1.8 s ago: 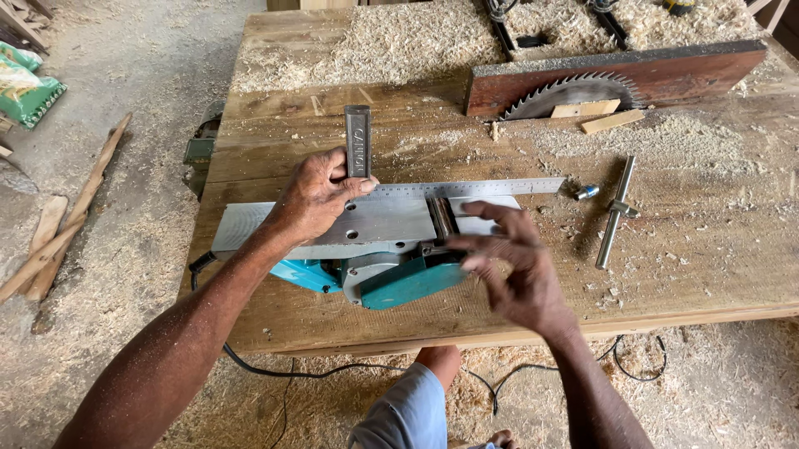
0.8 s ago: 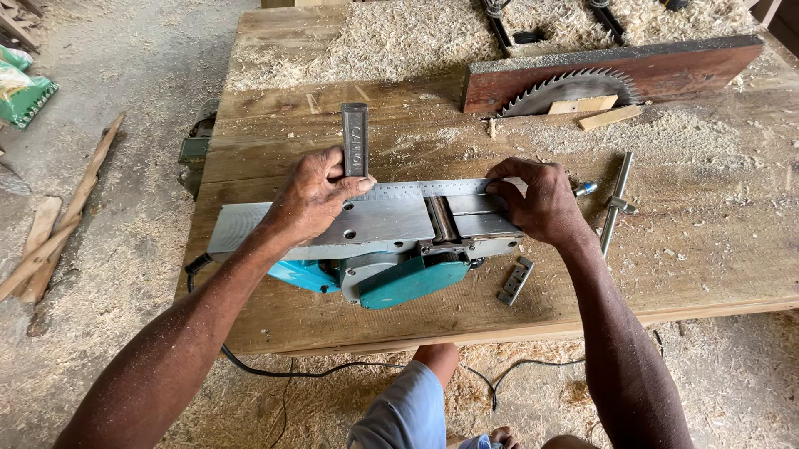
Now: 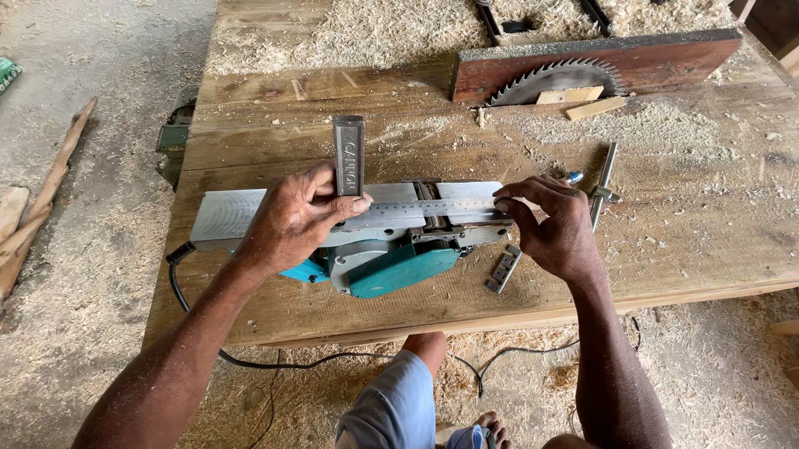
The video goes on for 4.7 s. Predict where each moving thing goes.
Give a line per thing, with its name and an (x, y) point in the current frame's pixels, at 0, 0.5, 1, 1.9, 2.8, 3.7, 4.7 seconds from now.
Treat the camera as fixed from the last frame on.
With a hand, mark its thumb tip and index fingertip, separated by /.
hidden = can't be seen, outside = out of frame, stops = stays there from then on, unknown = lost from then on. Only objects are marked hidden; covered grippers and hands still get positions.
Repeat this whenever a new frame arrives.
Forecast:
steel try square: (402, 210) (404, 210) (404, 210) (404, 215) (397, 178) stops
left hand: (364, 209)/(361, 193) (365, 210)/(359, 198) (364, 212)/(358, 202) (366, 216)/(356, 209) (357, 170)/(352, 159) stops
right hand: (507, 204)/(501, 194) (505, 206)/(501, 199) (445, 274)/(446, 249) (437, 272)/(443, 249) (438, 266)/(439, 243) stops

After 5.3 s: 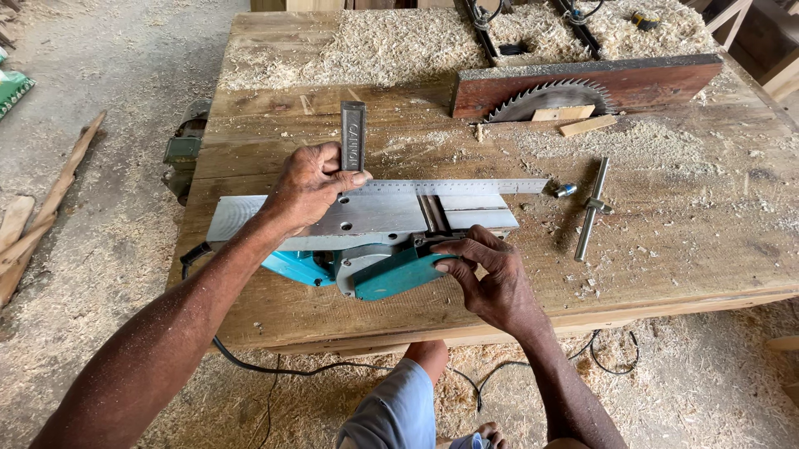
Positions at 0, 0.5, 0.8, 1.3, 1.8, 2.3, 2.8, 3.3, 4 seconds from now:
steel try square: (399, 187) (403, 188) (399, 189) (401, 192) (401, 196) (398, 190) (372, 153) (386, 164) (391, 176)
teal electric planer: (361, 236) (361, 239) (358, 239) (353, 239) (358, 242) (352, 234) (343, 246) (343, 246) (355, 240)
small blue and chrome socket: (564, 190) (564, 190) (564, 190) (564, 190) (564, 190) (564, 190) (564, 190) (541, 183) (497, 169)
left hand: (363, 181)/(360, 169) (363, 184)/(362, 172) (360, 182)/(358, 171) (356, 183)/(356, 172) (359, 186)/(357, 175) (356, 182)/(354, 172) (335, 136)/(334, 136) (351, 159)/(349, 157) (420, 282)/(425, 261)
right hand: (439, 268)/(437, 249) (435, 271)/(436, 256) (436, 266)/(435, 253) (431, 276)/(432, 260) (434, 276)/(432, 259) (453, 263)/(446, 259) (575, 227)/(567, 223) (556, 202)/(541, 193) (482, 174)/(481, 174)

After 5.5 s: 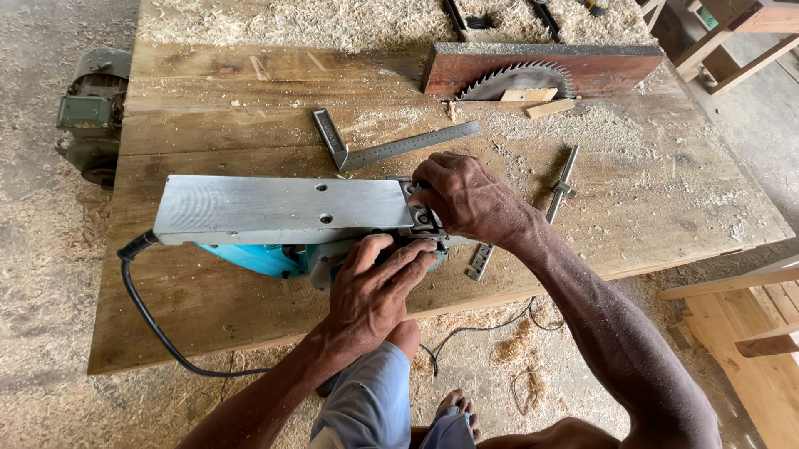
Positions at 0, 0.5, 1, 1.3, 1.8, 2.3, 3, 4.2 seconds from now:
right hand: (413, 199)/(423, 186) (410, 197)/(425, 189) (409, 193)/(427, 195) (406, 193)/(428, 191) (405, 193)/(434, 192) (407, 190)/(432, 199) (411, 190)/(426, 192) (417, 211)/(436, 212)

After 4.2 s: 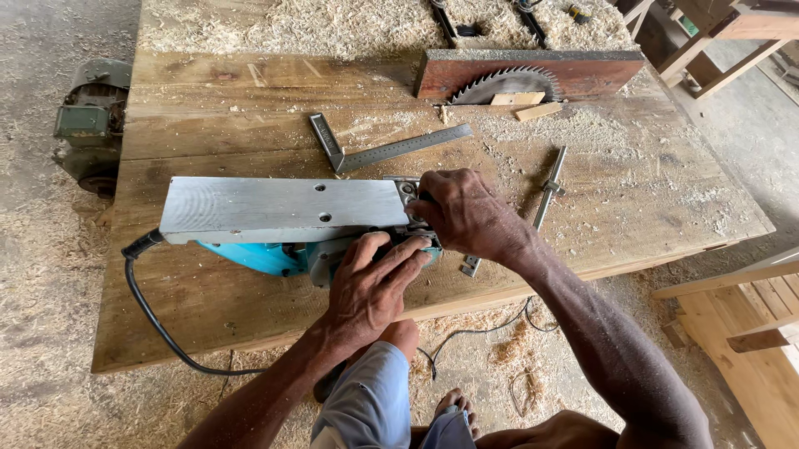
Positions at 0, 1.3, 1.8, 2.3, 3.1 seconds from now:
teal electric planer: (328, 227) (329, 229) (292, 234) (267, 229) (267, 229)
metal sliding T-handle wrench: (549, 188) (549, 188) (549, 188) (549, 188) (562, 176)
left hand: (405, 276)/(424, 252) (406, 275)/(426, 254) (413, 257)/(421, 236) (492, 257)/(498, 260) (409, 226)/(412, 199)
right hand: (411, 207)/(429, 207) (405, 179)/(410, 175) (421, 158)/(427, 163) (512, 249)/(514, 226) (564, 193)/(562, 184)

